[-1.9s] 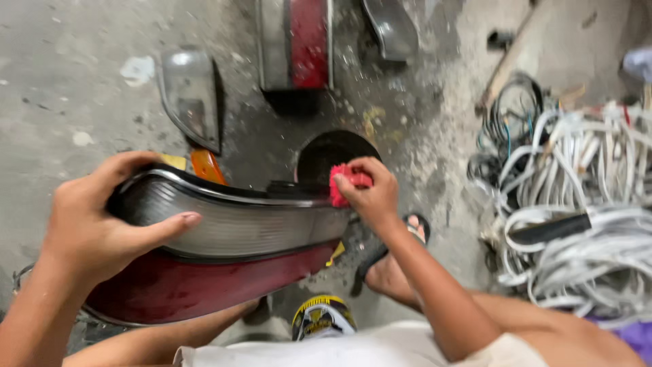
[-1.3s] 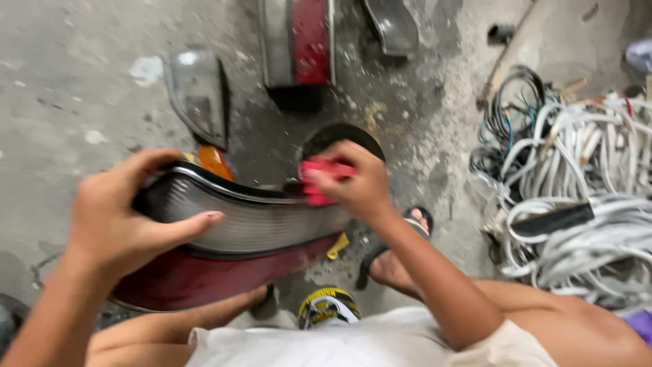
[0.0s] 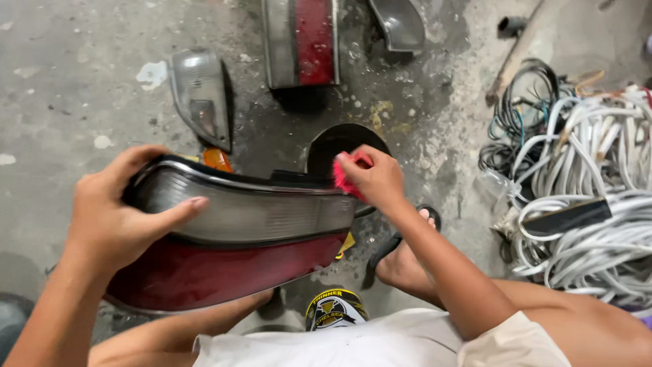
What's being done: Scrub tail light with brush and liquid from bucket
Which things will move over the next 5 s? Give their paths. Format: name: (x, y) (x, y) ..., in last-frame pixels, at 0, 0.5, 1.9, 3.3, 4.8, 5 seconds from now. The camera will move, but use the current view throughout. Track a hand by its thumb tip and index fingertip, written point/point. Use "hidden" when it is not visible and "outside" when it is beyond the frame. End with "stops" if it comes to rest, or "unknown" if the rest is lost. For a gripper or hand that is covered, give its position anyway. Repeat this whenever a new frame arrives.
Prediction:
large red and clear tail light: (232, 236) (236, 235) (249, 243) (311, 195) (284, 197) (279, 182)
red scrub brush: (350, 174) (345, 163) (363, 199) (445, 187) (366, 178) (376, 163)
left hand: (200, 209)/(169, 165) (180, 239)/(149, 182) (265, 231)/(234, 163) (418, 212)/(426, 122) (298, 160)/(255, 165) (288, 154)/(248, 157)
right hand: (343, 162)/(356, 177) (337, 165)/(350, 170) (357, 205)/(361, 174) (404, 214)/(441, 163) (369, 165)/(360, 176) (370, 152)/(374, 157)

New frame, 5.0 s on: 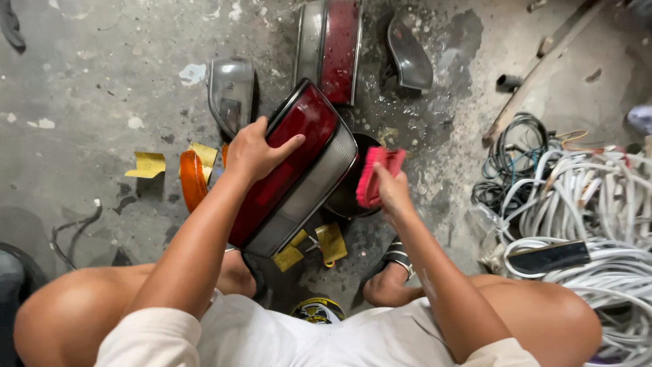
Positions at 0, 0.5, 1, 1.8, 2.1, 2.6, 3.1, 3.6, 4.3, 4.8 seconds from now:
large red and clear tail light: (291, 171) (299, 158) (304, 158) (294, 166) (291, 166) (291, 167) (295, 164) (297, 161) (313, 161) (311, 161)
red scrub brush: (378, 176) (365, 181) (353, 186) (376, 187) (391, 184) (377, 183) (374, 184) (384, 185) (364, 191) (362, 188)
left hand: (304, 146)/(268, 146) (306, 133)/(274, 131) (311, 118)/(284, 115) (341, 134)/(312, 113) (342, 133)/(309, 122) (338, 129)/(303, 126) (340, 128)/(308, 125) (341, 129)/(305, 129) (330, 128)/(309, 119) (329, 128)/(306, 119)
right hand: (374, 164)/(377, 172) (337, 199)/(347, 192) (339, 180)/(348, 176) (365, 197)/(377, 189) (381, 185)/(391, 180) (366, 190)/(379, 202) (365, 192)/(373, 194) (376, 188)/(381, 191) (343, 197)/(359, 184) (345, 192)/(357, 182)

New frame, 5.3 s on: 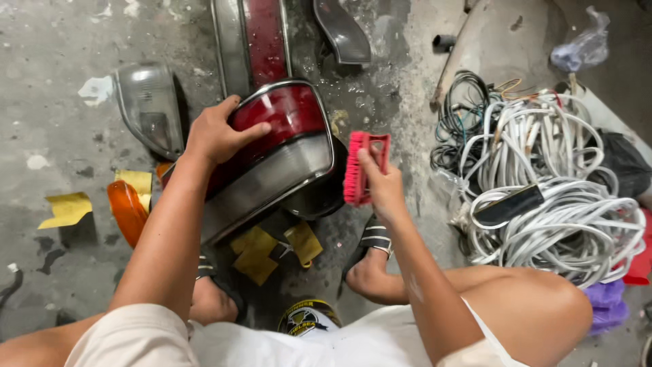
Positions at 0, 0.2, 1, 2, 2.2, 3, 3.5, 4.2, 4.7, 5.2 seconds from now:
large red and clear tail light: (257, 158) (262, 157) (229, 196) (233, 200) (230, 199) (229, 188) stops
red scrub brush: (366, 167) (356, 180) (315, 158) (319, 182) (314, 148) (318, 174) (313, 167) (326, 159) (331, 181) (330, 178)
left hand: (269, 134)/(244, 120) (267, 142)/(246, 114) (249, 173)/(233, 170) (291, 187)/(250, 150) (291, 186)/(251, 149) (288, 183)/(251, 145) (286, 183)/(251, 146) (289, 184)/(253, 147) (284, 178)/(249, 144) (283, 178)/(249, 144)
right hand: (360, 156)/(364, 154) (347, 175)/(351, 180) (318, 181)/(323, 180) (310, 184)/(323, 180) (307, 148)/(320, 152) (303, 175)/(325, 175) (297, 170)/(318, 168) (313, 163)/(336, 155) (317, 182)/(329, 172) (315, 174)/(330, 165)

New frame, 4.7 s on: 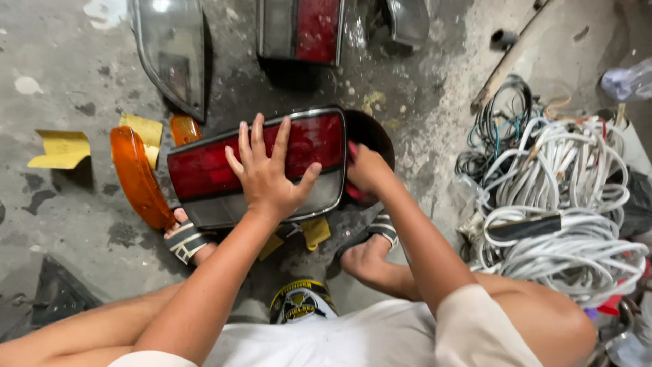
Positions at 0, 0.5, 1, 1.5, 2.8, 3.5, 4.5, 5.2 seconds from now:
red scrub brush: (354, 171) (356, 169) (357, 139) (359, 173) (347, 132) (354, 139) (356, 151) (375, 158)
right hand: (340, 170)/(353, 161) (342, 163)/(357, 154) (352, 131)/(383, 99) (348, 173)/(381, 138) (339, 131)/(364, 91) (348, 139)/(379, 103) (353, 171)/(361, 143) (364, 159)/(386, 124)

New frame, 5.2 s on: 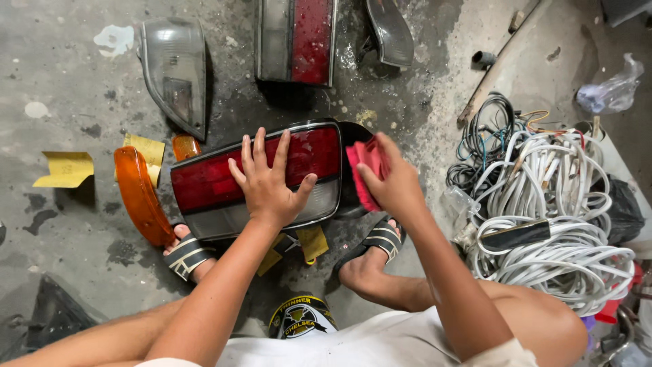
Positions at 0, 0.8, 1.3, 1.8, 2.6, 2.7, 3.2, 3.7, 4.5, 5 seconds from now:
large red and clear tail light: (259, 181) (260, 182) (257, 184) (265, 180) (265, 180) (265, 180) (265, 180) (265, 180) (270, 182) (275, 180)
red scrub brush: (368, 172) (352, 150) (356, 220) (431, 226) (459, 223) (454, 219) (406, 199) (370, 186) (357, 190) (365, 187)
orange indicator lens: (185, 148) (185, 148) (185, 148) (185, 148) (185, 148) (185, 148) (185, 148) (185, 148) (185, 148) (186, 178)
left hand: (318, 181)/(288, 138) (322, 184)/(292, 141) (318, 180)/(289, 139) (367, 216)/(369, 196) (350, 190)/(345, 183) (355, 190)/(349, 185) (387, 193)/(383, 183) (208, 182)/(204, 189) (182, 181)/(189, 193) (204, 178)/(187, 172)
right hand: (358, 173)/(377, 140) (348, 146)/(369, 124) (345, 217)/(354, 192) (450, 214)/(434, 202) (478, 212)/(467, 197) (472, 210)/(463, 192) (392, 203)/(403, 192) (353, 191)/(366, 190) (333, 177)/(349, 172) (352, 190)/(371, 169)

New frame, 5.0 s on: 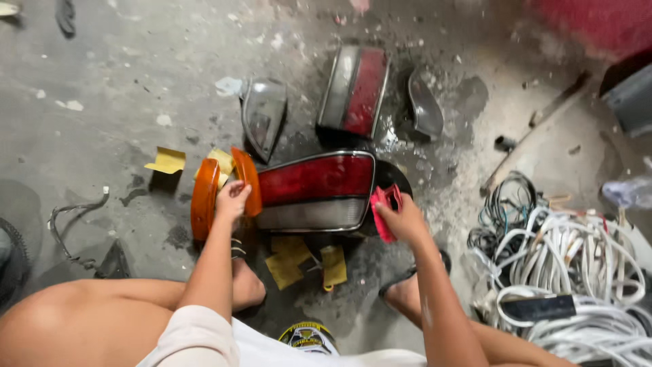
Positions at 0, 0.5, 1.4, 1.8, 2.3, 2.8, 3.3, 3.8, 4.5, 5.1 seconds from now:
large red and clear tail light: (314, 193) (314, 193) (318, 197) (309, 194) (306, 215) (312, 200) stops
red scrub brush: (386, 212) (388, 209) (378, 231) (389, 207) (376, 224) (370, 211) (385, 217) (374, 210) (369, 215) (375, 211)
orange indicator lens: (247, 181) (224, 183) (229, 162) stops
left hand: (261, 181)/(249, 175) (224, 200)/(218, 193) (265, 184)/(262, 203) (258, 193)/(237, 210) (276, 207)/(253, 205) (283, 200)/(256, 199) (271, 199)/(245, 197) (266, 194)/(241, 197) (264, 188)/(239, 196) (258, 194)/(238, 203)
right hand: (375, 210)/(393, 200) (377, 206)/(394, 200) (353, 209)/(366, 203) (370, 204)/(383, 203) (369, 228)/(387, 193) (361, 226)/(378, 212) (376, 222)/(398, 196) (362, 225)/(386, 196) (370, 216)/(393, 192) (365, 219)/(387, 190)

